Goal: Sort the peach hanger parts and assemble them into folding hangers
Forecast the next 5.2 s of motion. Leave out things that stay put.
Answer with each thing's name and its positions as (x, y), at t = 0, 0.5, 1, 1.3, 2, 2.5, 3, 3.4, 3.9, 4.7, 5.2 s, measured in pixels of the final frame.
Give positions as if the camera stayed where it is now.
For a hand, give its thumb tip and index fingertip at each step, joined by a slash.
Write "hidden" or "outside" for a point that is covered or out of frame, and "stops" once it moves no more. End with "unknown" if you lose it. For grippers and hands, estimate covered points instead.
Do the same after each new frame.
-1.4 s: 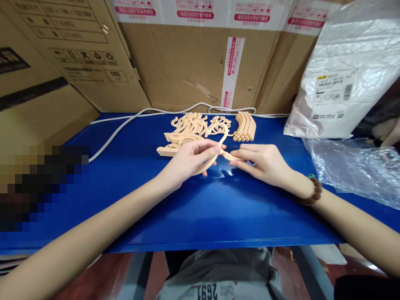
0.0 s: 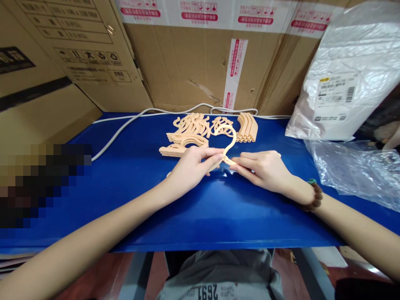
peach hanger body with hook: (221, 156) (222, 158) (221, 158) (221, 159) (222, 164) (220, 162) (223, 166) (240, 167) (238, 164) (234, 166) (246, 160)
curved peach hanger arm: (240, 167) (240, 168) (239, 168) (239, 167) (242, 164) (244, 145) (236, 144) (232, 138) (235, 151) (234, 153) (246, 143)
left hand: (226, 155)/(228, 156) (225, 158)/(231, 156) (224, 159)/(229, 157) (224, 160)/(229, 161) (225, 174)/(219, 170) (225, 166)/(217, 166) (226, 173)/(219, 169) (230, 183)/(231, 177) (223, 170)/(223, 169) (197, 113)/(190, 115) (198, 109)/(193, 111)
right hand: (233, 168)/(236, 169) (232, 167)/(238, 171) (232, 167)/(234, 170) (233, 167)/(235, 170) (237, 163)/(239, 163) (239, 161)/(235, 157) (235, 163)/(231, 157) (242, 152)/(241, 151) (247, 153)/(242, 152) (230, 173)/(232, 170) (232, 171)/(232, 169)

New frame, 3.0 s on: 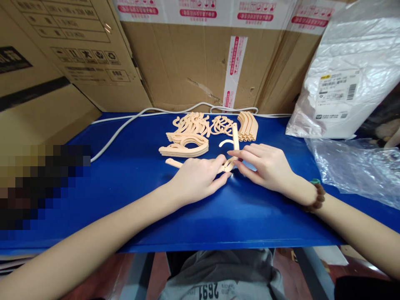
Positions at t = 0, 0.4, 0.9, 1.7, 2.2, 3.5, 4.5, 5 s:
peach hanger body with hook: (223, 166) (240, 167) (239, 163) (235, 166) (247, 159) (247, 157) (242, 164) (240, 165)
curved peach hanger arm: (236, 143) (232, 137) (236, 150) (234, 152) (246, 142) (250, 140) (245, 143) (242, 145)
small peach hanger end clip: hidden hidden hidden hidden (189, 116) (218, 182) (210, 176) (212, 177)
left hand: (227, 173)/(219, 169) (231, 183)/(232, 176) (224, 170)/(224, 168) (197, 113)/(190, 114) (197, 108)/(192, 110) (222, 184)/(217, 177) (220, 182)/(209, 180) (217, 181)/(208, 178)
right hand: (236, 163)/(231, 156) (242, 151)/(242, 151) (247, 152)/(243, 151) (231, 172)/(233, 170) (232, 171)/(233, 168) (235, 168)/(231, 156) (232, 177)/(227, 169) (230, 179)/(225, 171)

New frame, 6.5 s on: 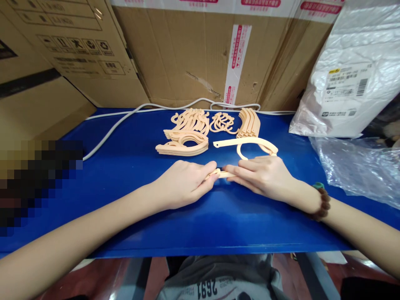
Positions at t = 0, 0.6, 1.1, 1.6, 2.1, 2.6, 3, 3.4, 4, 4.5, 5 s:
curved peach hanger arm: (246, 141) (244, 143) (242, 149) (243, 145) (244, 143) (243, 146) (249, 139) (247, 140) (244, 144) (247, 141) (244, 144)

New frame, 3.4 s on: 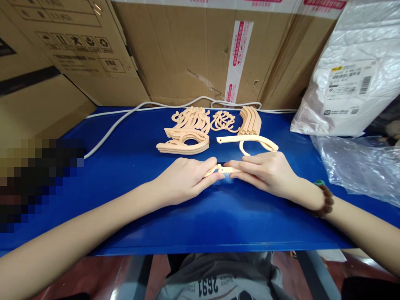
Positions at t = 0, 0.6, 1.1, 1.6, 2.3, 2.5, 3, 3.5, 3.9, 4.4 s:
peach hanger body with hook: (245, 161) (243, 163) (245, 163) (242, 164) stops
curved peach hanger arm: (249, 138) (245, 143) (249, 139) (245, 143) (241, 148) (242, 146) (242, 149) (243, 147) stops
left hand: (222, 174)/(207, 177) (220, 177)/(206, 174) (222, 174)/(209, 180) (221, 180)/(207, 175) (220, 180)/(204, 174) (220, 181)/(204, 175) (219, 179)/(203, 177) (219, 178)/(204, 178) (217, 177)/(204, 178) (221, 182)/(206, 178)
right hand: (234, 175)/(228, 164) (232, 178)/(225, 168) (234, 177)/(228, 166) (232, 178)/(225, 169) (230, 180)/(225, 177) (231, 179)/(226, 175) (231, 181)/(225, 177) (230, 180)/(226, 175) stops

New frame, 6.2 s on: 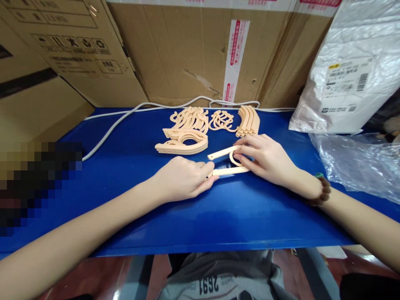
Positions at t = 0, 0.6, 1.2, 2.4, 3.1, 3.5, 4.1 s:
peach hanger body with hook: (233, 167) (238, 174) (238, 171) (224, 179) (224, 183) (217, 169) (213, 165)
curved peach hanger arm: (230, 150) (236, 140) (241, 138) (237, 170) (238, 177) (221, 179) (222, 186)
small peach hanger end clip: (205, 175) (191, 165) (224, 163) (218, 161) (222, 162) (222, 167) (221, 160)
left hand: (215, 176)/(204, 177) (205, 186)/(207, 188) (207, 166)/(214, 172) (212, 165)/(217, 160) (218, 173)/(218, 165) (211, 171)/(216, 169) (212, 169)/(215, 162)
right hand: (237, 157)/(234, 157) (241, 152)/(237, 150) (244, 151)/(244, 150) (229, 178)/(236, 173) (242, 170)/(233, 165) (229, 179)/(232, 176) (227, 162)/(229, 160)

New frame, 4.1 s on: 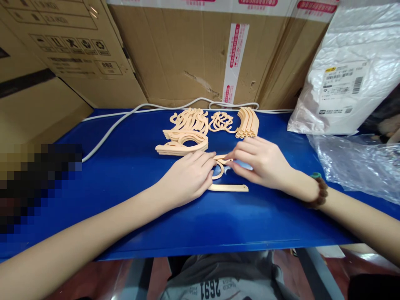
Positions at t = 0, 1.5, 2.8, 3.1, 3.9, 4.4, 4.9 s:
peach hanger body with hook: (214, 166) (212, 165) (210, 159) (209, 159) (208, 160) (209, 161) (215, 163)
curved peach hanger arm: (223, 187) (225, 187) (227, 174) (225, 173) (224, 177) (224, 180) (232, 191)
small peach hanger end clip: hidden (200, 113) (249, 163) (250, 166) (247, 172) (249, 177) (260, 189)
left hand: (213, 170)/(215, 163) (237, 188)/(238, 185) (234, 177)/(232, 175) (234, 175)/(232, 174) (233, 177)/(232, 175) (231, 180)/(232, 179) (233, 183)/(232, 176)
right hand: (228, 163)/(229, 161) (203, 116)/(201, 105) (247, 163)/(255, 173) (243, 171)/(251, 179) (242, 175)/(247, 172) (241, 178)/(246, 175) (246, 193)/(254, 189)

